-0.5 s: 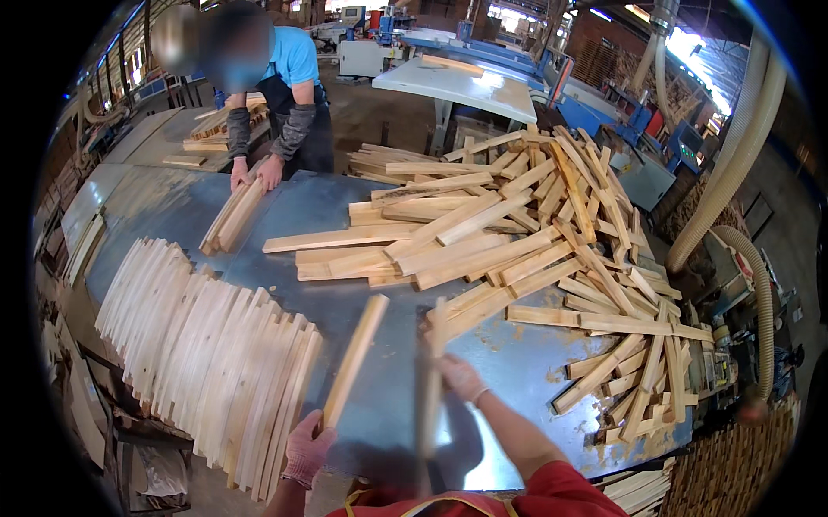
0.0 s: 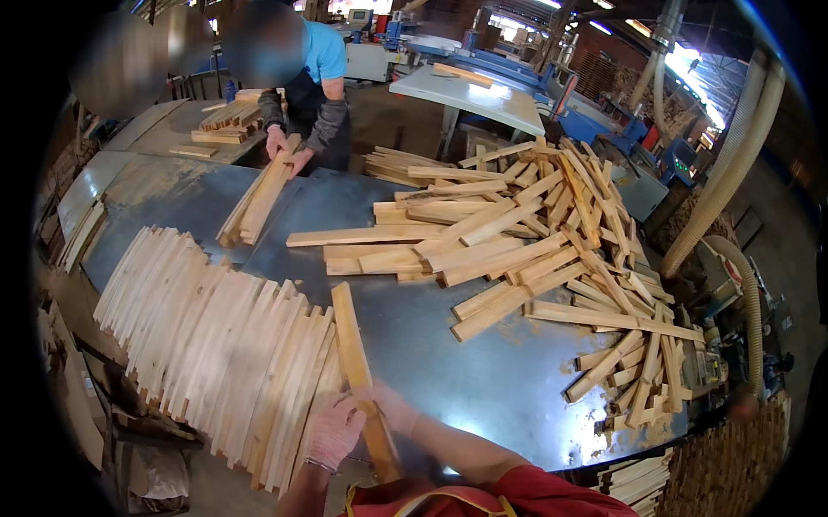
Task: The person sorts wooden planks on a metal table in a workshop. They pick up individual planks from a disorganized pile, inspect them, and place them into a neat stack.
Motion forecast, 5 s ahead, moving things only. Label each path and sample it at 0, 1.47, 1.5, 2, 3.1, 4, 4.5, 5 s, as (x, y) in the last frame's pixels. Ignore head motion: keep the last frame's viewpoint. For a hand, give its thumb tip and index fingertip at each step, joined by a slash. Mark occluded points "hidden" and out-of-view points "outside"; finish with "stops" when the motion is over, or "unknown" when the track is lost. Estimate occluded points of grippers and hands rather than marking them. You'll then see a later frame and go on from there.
pale wooden plank: (322, 394) (339, 401) (339, 401) (339, 401) (339, 401) hidden hidden hidden
tan wooden plank: (361, 381) (367, 402) (367, 402) (367, 402) (367, 402) hidden hidden hidden
light wooden plank: (604, 366) (494, 331) (488, 331) (363, 376) (337, 411) hidden hidden hidden
light wooden plank: hidden (577, 343) (577, 343) (550, 378) (455, 389) (331, 401) hidden hidden
pair of wooden planks: (593, 318) (593, 318) (593, 318) (593, 318) (524, 330) (379, 408) (378, 392) (378, 392)
golden wooden plank: hidden hidden hidden (624, 372) (624, 372) (624, 372) (589, 391) (541, 410)
left hand: (357, 412)/(354, 402) (416, 442)/(405, 412) (420, 438)/(408, 410) (342, 418)/(333, 393) (405, 448)/(402, 432) (386, 462)/(377, 433) (510, 435)/(516, 399) (464, 449)/(465, 433)
right hand: (360, 383)/(347, 381) (529, 374)/(527, 345) (523, 377)/(524, 349) (491, 409)/(485, 385) (535, 374)/(544, 337) (575, 381)/(584, 379) (593, 385)/(599, 380) (595, 370)/(599, 374)

